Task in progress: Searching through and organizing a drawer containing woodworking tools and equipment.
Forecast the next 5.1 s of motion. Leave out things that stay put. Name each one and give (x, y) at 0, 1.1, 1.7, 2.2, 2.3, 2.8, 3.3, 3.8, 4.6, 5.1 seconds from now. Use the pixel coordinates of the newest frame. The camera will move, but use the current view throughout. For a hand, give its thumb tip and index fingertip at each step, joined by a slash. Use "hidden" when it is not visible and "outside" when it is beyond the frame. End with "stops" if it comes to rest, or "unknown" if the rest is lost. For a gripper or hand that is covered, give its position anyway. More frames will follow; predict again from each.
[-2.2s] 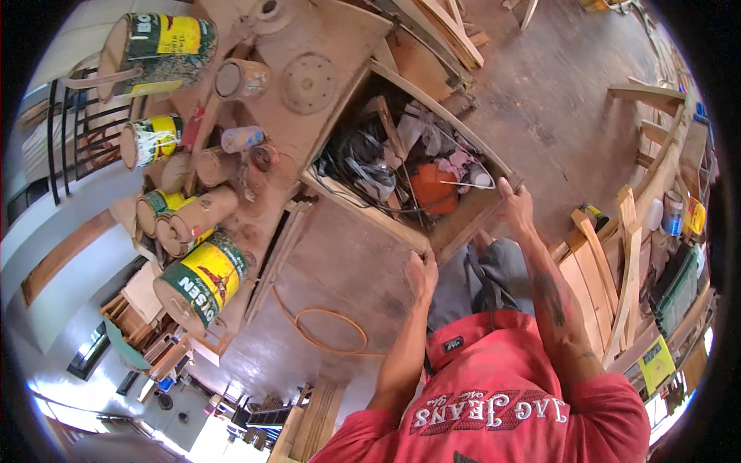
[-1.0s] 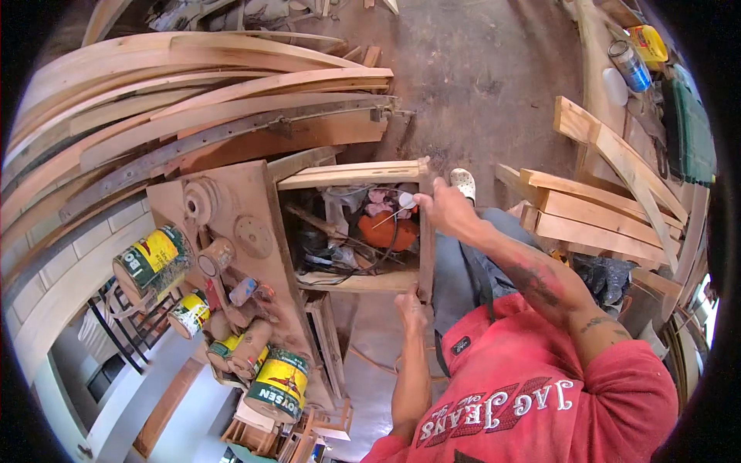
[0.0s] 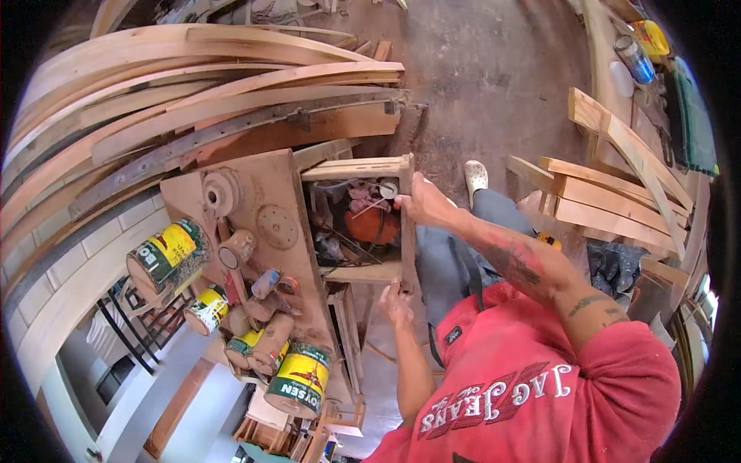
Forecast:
wooden drawer with panelled front: (359, 220) (324, 234) stops
wooden drawer of power tools: hidden (343, 200) (351, 196) (347, 195) (356, 194) (371, 193) (373, 187) (380, 183) (380, 182) (381, 177)
left hand: (392, 277)/(396, 280) (382, 283)/(378, 277) (356, 227)/(349, 234) (353, 238)/(355, 239) (371, 237)/(372, 239) (408, 233)/(404, 243) (408, 225)/(407, 240) (415, 224)/(410, 238) (421, 222)/(417, 235) (427, 220)/(423, 233)
right hand: (396, 198)/(411, 182) (386, 232)/(377, 221) (333, 158)/(333, 144) (334, 146)/(337, 140) (353, 138)/(357, 137) (394, 128)/(395, 133) (390, 123)/(393, 126) (402, 119)/(401, 120) (405, 125)/(406, 126) (413, 121)/(413, 122)

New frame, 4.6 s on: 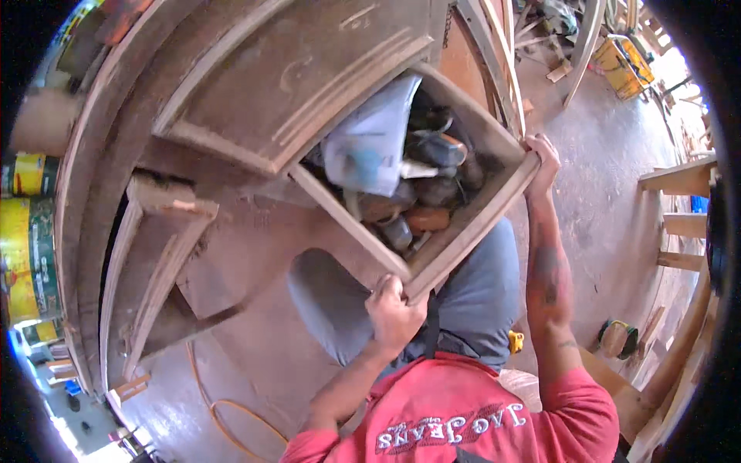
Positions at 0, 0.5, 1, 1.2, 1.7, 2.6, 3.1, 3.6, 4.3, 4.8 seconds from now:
wooden drawer of power tools: (417, 179) (422, 179) (422, 184) (428, 182) (441, 186) (425, 194) (434, 186) (439, 191) (429, 197) (429, 197)
paper manual in plastic sleeve: (370, 139) (370, 139) (370, 139) (370, 139) (370, 139) (370, 139) (374, 117) (378, 80) (553, 171) (522, 138)
left hand: (420, 281)/(397, 292) (429, 286)/(407, 298) (428, 302)/(408, 311) (448, 297)/(426, 307) (470, 314)/(449, 317) (446, 318)/(430, 303) (358, 157)/(349, 143) (324, 114)/(331, 93) (451, 109)/(419, 72) (444, 172)/(437, 143)
right hand: (529, 144)/(523, 150) (536, 153)/(529, 157) (542, 170)/(536, 175) (549, 154)/(542, 162) (566, 167)/(561, 171) (559, 183)/(558, 195) (554, 173)/(554, 184) (565, 173)/(568, 176) (582, 171)/(583, 165) (552, 151)/(556, 152)

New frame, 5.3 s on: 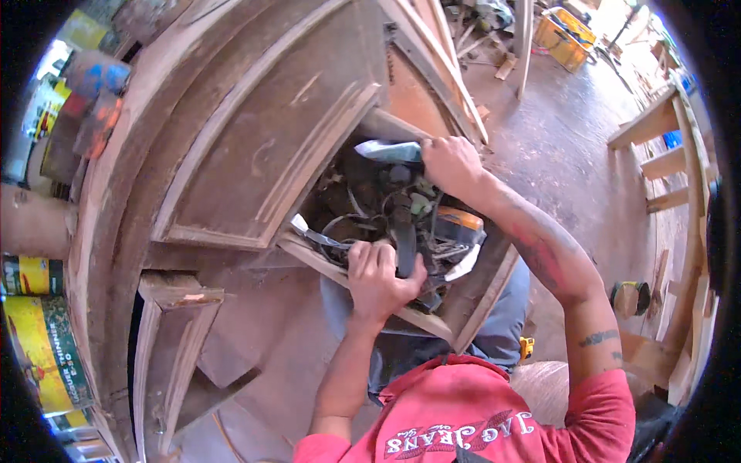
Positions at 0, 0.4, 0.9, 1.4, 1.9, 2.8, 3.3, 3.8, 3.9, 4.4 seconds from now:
paper manual in plastic sleeve: (394, 152) (453, 166) (479, 182) stops
dark grey power sander: (417, 278) (417, 278) (417, 278) (417, 278) (417, 278) (402, 191) (440, 237) (467, 236) (442, 261) (442, 261)
metal power tool with black cord: hidden hidden hidden hidden hidden (342, 216) (370, 207) (403, 147) stops
grey and orange power tool: (405, 237) (400, 244) (388, 228) (395, 128) (395, 172) hidden hidden hidden hidden hidden
left hand: (412, 254)/(392, 253) (413, 256)/(391, 261) (413, 231)/(390, 226) (356, 229)/(341, 202) (343, 223)/(326, 202) (338, 209)/(322, 186) (379, 221)/(358, 192) (389, 162)/(408, 123) (385, 167)/(407, 127) (390, 165)/(416, 129)
right hand: (428, 157)/(431, 153) (491, 179)/(496, 178) (434, 275)/(407, 200) (396, 155)/(401, 116) (384, 215)/(391, 160) (400, 207)/(400, 161) (462, 248)/(456, 219) (493, 231)/(500, 192) (461, 261)/(449, 232) (399, 286)/(399, 279)

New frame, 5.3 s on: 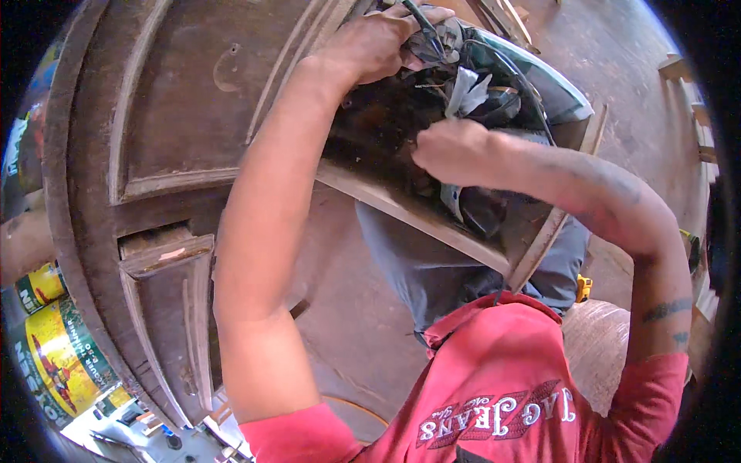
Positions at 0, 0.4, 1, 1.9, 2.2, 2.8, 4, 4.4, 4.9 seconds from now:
folded brown sandpaper: hidden hidden (419, 129) (483, 51) (495, 44) (502, 45) (497, 55) stops
left hand: (414, 47)/(449, 14) (415, 48)/(446, 11) (410, 32)/(446, 10) (393, 152)/(379, 141) (392, 162)/(395, 153) (346, 136)/(346, 132) (387, 145)/(378, 138) (342, 31)/(344, 61) (424, 158)/(386, 104)
right hand: (439, 159)/(438, 158) (443, 129)/(437, 122) (454, 114)/(437, 110) (498, 35)/(486, 29) (509, 31)/(492, 25) (516, 25)/(489, 27) (510, 28)/(485, 32) (509, 25)/(481, 33) (506, 30)/(492, 35)

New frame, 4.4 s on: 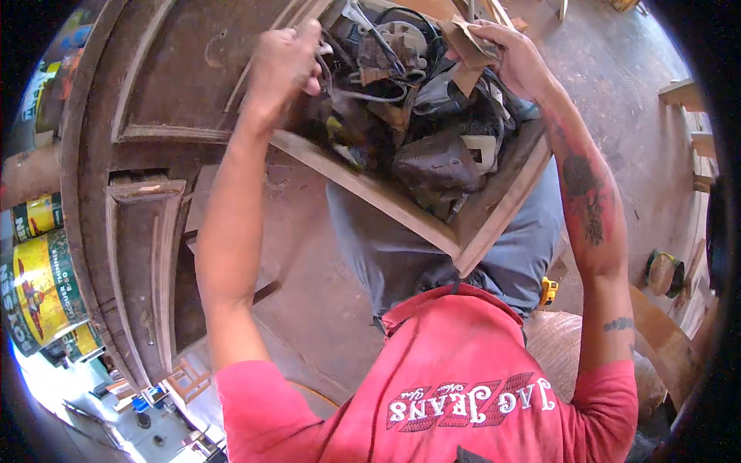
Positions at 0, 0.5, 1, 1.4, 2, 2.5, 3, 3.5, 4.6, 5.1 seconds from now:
dark grey power sander: (438, 164) (438, 164) (428, 166) (351, 105) (361, 89) (357, 89) (362, 95) (342, 94) (402, 133) (402, 133)
white rectangular switch plate: (479, 153) (479, 153) (479, 153) (479, 153) (479, 153) (448, 123) (503, 119) stops
small yellowish block: hidden hidden hidden (416, 186) hidden hidden hidden (444, 125) (464, 110) (464, 108)
small clear plastic bag: hidden hidden hidden hidden hidden (426, 187) (434, 180) (441, 173) (474, 172) (471, 174)
left hand: (320, 25)/(321, 51) (385, 141)/(358, 93) (427, 189)/(408, 120) (364, 115)/(326, 78) (354, 98)/(306, 56) (352, 101)/(308, 68) (355, 102)/(309, 71) (357, 103)/(309, 71) (404, 175)/(400, 166) (424, 137)/(429, 141)
right hand: (477, 24)/(452, 32) (476, 29)/(464, 34) (355, 70)/(363, 60) (384, 91)/(389, 79) (429, 199)/(410, 182) (465, 143)/(467, 135) (435, 199)/(427, 192) (487, 159)/(485, 154) (489, 148)/(495, 140) (483, 153)/(492, 140)

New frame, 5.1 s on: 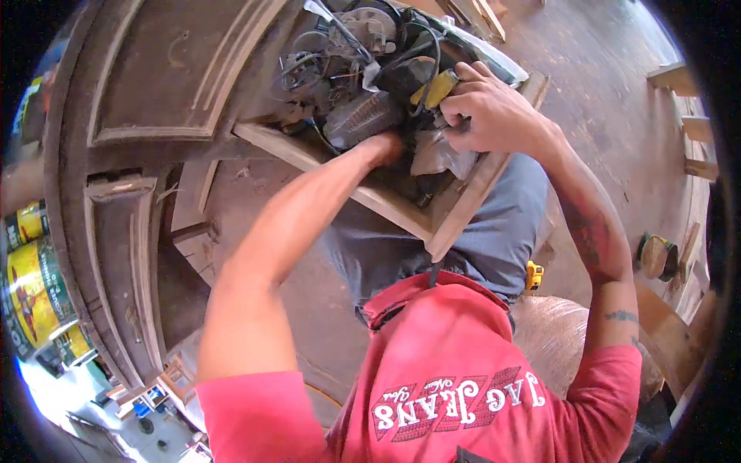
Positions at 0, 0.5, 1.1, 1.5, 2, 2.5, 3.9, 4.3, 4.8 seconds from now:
dark grey power sander: (362, 118) (362, 118) (362, 118) (362, 118) (389, 156) (310, 78) hidden hidden hidden
small yellowish block: (435, 89) (430, 84) (446, 82) (452, 94) (462, 95) hidden hidden hidden hidden
small clear plastic bag: (442, 154) (442, 154) (444, 152) (444, 158) hidden hidden (291, 62) (273, 79) (309, 65)
flat rusty metal guide bracket: hidden (371, 131) (275, 76) (273, 102) (279, 108) (247, 174) (262, 117) (266, 111) (269, 98)
left hand: (401, 123)/(406, 127) (373, 130)/(356, 131) (276, 80)/(274, 77) (273, 98)/(273, 98) (271, 102)/(275, 104) (238, 170)/(245, 168) (254, 114)/(261, 113) (247, 111)/(257, 113) (255, 99)/(263, 97)
right hand: (456, 134)/(466, 120) (454, 133)/(462, 122) (457, 135)/(465, 119) (458, 139)/(446, 115) (408, 169)/(370, 136) (339, 103)/(314, 84) (306, 62)/(300, 44) (291, 77)/(285, 57) (429, 169)/(420, 161)

